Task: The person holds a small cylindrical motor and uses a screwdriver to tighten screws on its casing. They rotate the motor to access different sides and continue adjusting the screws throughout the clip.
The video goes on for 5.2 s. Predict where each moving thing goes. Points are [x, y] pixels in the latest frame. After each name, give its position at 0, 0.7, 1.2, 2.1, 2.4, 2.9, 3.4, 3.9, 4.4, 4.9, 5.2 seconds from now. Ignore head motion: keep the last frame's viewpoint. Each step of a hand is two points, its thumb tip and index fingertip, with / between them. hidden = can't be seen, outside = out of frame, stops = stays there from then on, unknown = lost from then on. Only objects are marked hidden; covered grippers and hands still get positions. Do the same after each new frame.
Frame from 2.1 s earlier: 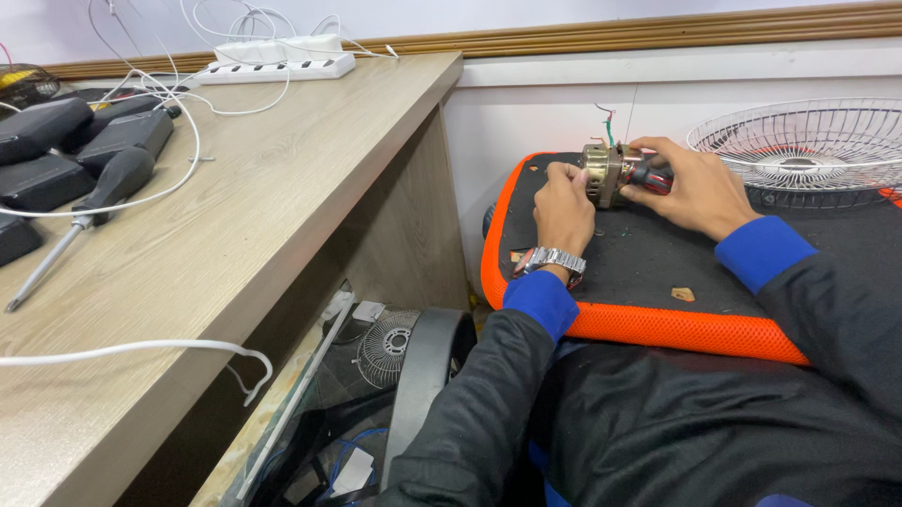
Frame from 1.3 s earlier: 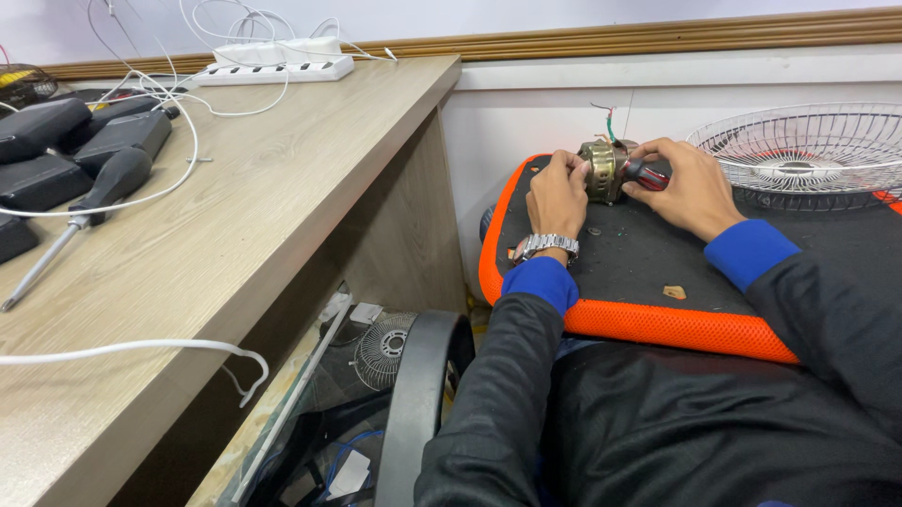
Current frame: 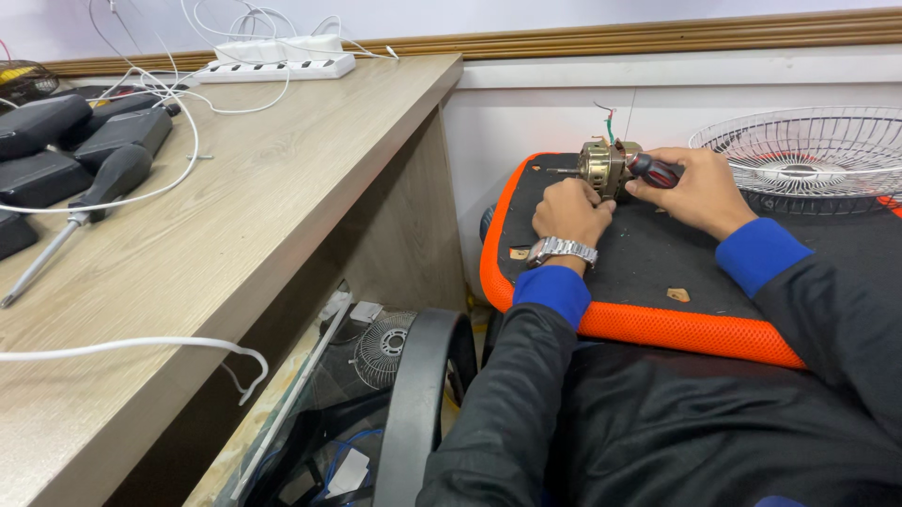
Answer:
red and black screwdriver: [647, 168] [648, 170] [644, 171] [647, 179] [648, 178] [649, 173] [725, 133] [717, 149] [726, 132] stops
left hand: [611, 206]/[593, 201] [596, 164]/[589, 174] [596, 152]/[589, 161] [617, 180]/[595, 161] [622, 182]/[592, 160] [619, 168]/[593, 159] [619, 168]/[592, 158] [616, 169]/[591, 160] stops
right hand: [630, 189]/[639, 161] [634, 195]/[640, 163] [628, 195]/[633, 161] [629, 206]/[622, 162] [634, 204]/[623, 161] [637, 198]/[628, 164] [698, 125]/[709, 120] [729, 112]/[729, 107] [754, 116]/[816, 86] [758, 123]/[816, 96] [756, 126]/[811, 100]

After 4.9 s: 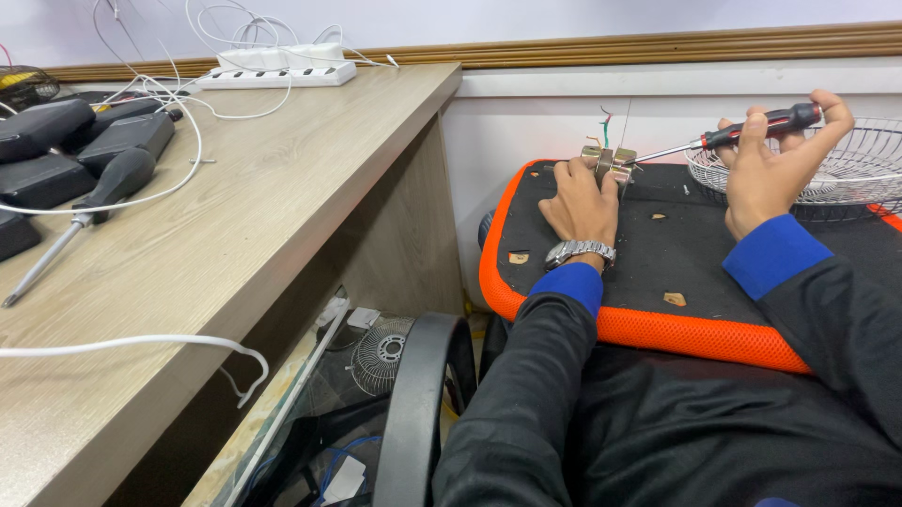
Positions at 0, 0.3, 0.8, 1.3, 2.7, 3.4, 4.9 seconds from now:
red and black screwdriver: [723, 137] [720, 142] [722, 142] [718, 144] [708, 163] [702, 174] [696, 180]
right hand: [751, 131]/[807, 104] [749, 133]/[802, 108] [754, 133]/[805, 107] [747, 133]/[797, 113] [736, 169]/[765, 149] [721, 189]/[742, 167] [716, 201]/[740, 178]

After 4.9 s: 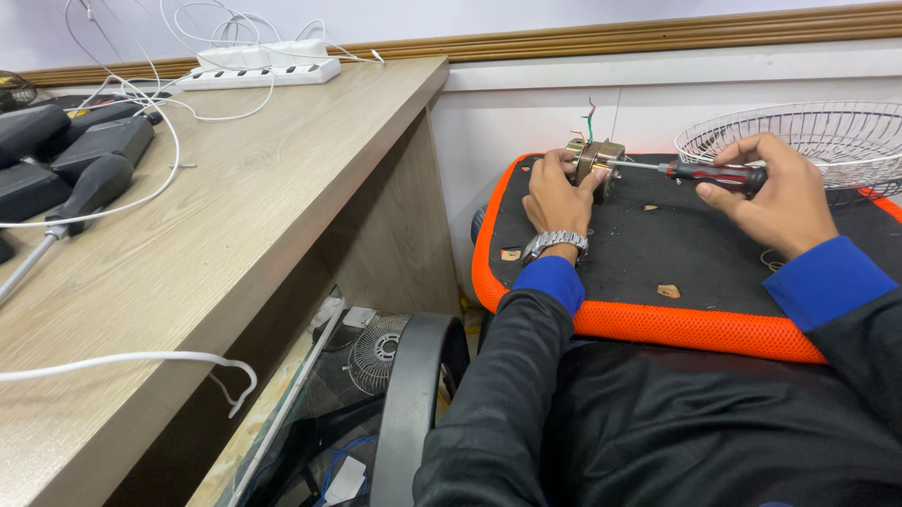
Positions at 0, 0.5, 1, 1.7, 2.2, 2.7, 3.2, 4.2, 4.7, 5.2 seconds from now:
red and black screwdriver: [686, 170] [677, 169] [671, 183] [677, 178] [679, 177] [681, 167] [680, 177] [682, 170] [679, 169] [673, 179]
right hand: [707, 192]/[730, 168] [699, 190]/[719, 161] [691, 211]/[720, 176] [704, 178]/[709, 185] [697, 185]/[707, 181] [706, 182]/[722, 162] [718, 167]/[724, 176] [704, 184]/[726, 159] [709, 171]/[718, 168] [694, 189]/[718, 162]

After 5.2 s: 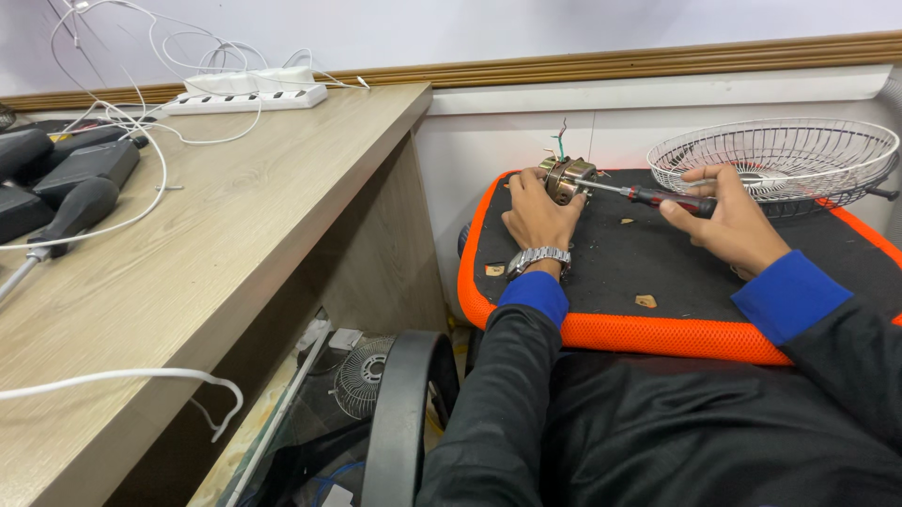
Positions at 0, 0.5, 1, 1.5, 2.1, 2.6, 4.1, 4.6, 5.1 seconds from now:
red and black screwdriver: [647, 196] [647, 190] [644, 199] [643, 195] [647, 191] [651, 187] [666, 153] [672, 155] [674, 155]
left hand: [582, 196]/[541, 175] [581, 198]/[543, 175] [585, 199]/[546, 177] [583, 197]/[544, 176] [586, 198]/[546, 176] [585, 198]/[545, 178] [582, 204]/[548, 171] [584, 208]/[555, 163] [574, 199]/[562, 171]
right hand: [667, 205]/[688, 180] [674, 201]/[685, 188] [667, 212]/[680, 204] [669, 208]/[675, 204] [666, 201]/[687, 173] [677, 196]/[694, 179] [683, 150]/[734, 110] [688, 149]/[744, 116] [692, 155]/[752, 115]

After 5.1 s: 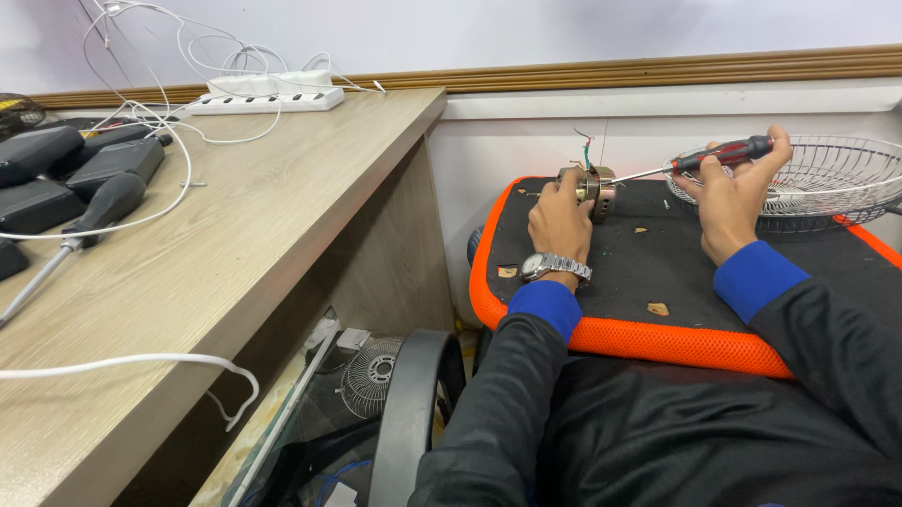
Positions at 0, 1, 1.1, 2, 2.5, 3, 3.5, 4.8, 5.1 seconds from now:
red and black screwdriver: [689, 163] [687, 163] [687, 156] [676, 164] [674, 163] [670, 169] [674, 167] [682, 164] [680, 162]
left hand: [588, 204]/[576, 175] [581, 221]/[580, 179] [580, 217]/[578, 180] [575, 221]/[567, 186] [573, 222]/[566, 184] [572, 223]/[564, 184] [569, 224]/[560, 179] [583, 230]/[570, 182] [581, 233]/[569, 179]
right hand: [708, 164]/[771, 125] [712, 164]/[768, 122] [714, 161]/[767, 124] [709, 156]/[754, 120] [706, 155]/[743, 126] [709, 150]/[734, 138] [709, 161]/[756, 128] stops

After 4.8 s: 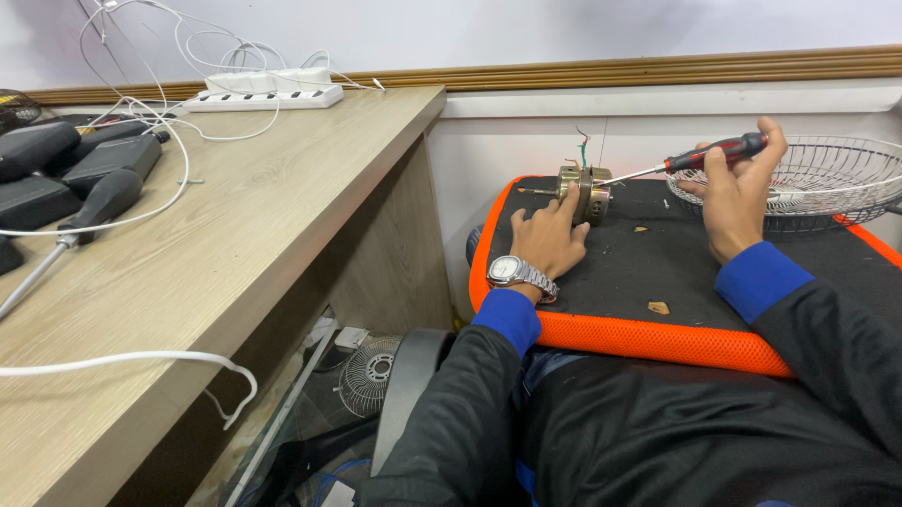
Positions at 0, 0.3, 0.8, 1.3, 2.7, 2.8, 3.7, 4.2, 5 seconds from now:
left hand: [583, 229]/[570, 181] [581, 232]/[569, 178] [586, 235]/[572, 183] [591, 241]/[572, 183] [591, 246]/[568, 180] [591, 245]/[567, 179] [592, 242]/[563, 177] [596, 246]/[561, 179] [593, 249]/[564, 185]
right hand: [715, 155]/[759, 124] [711, 153]/[758, 122] [710, 156]/[760, 119] [710, 158]/[754, 125] [709, 156]/[765, 117] [706, 154]/[759, 118] [705, 149]/[739, 125] [706, 155]/[735, 131] [714, 156]/[743, 131]

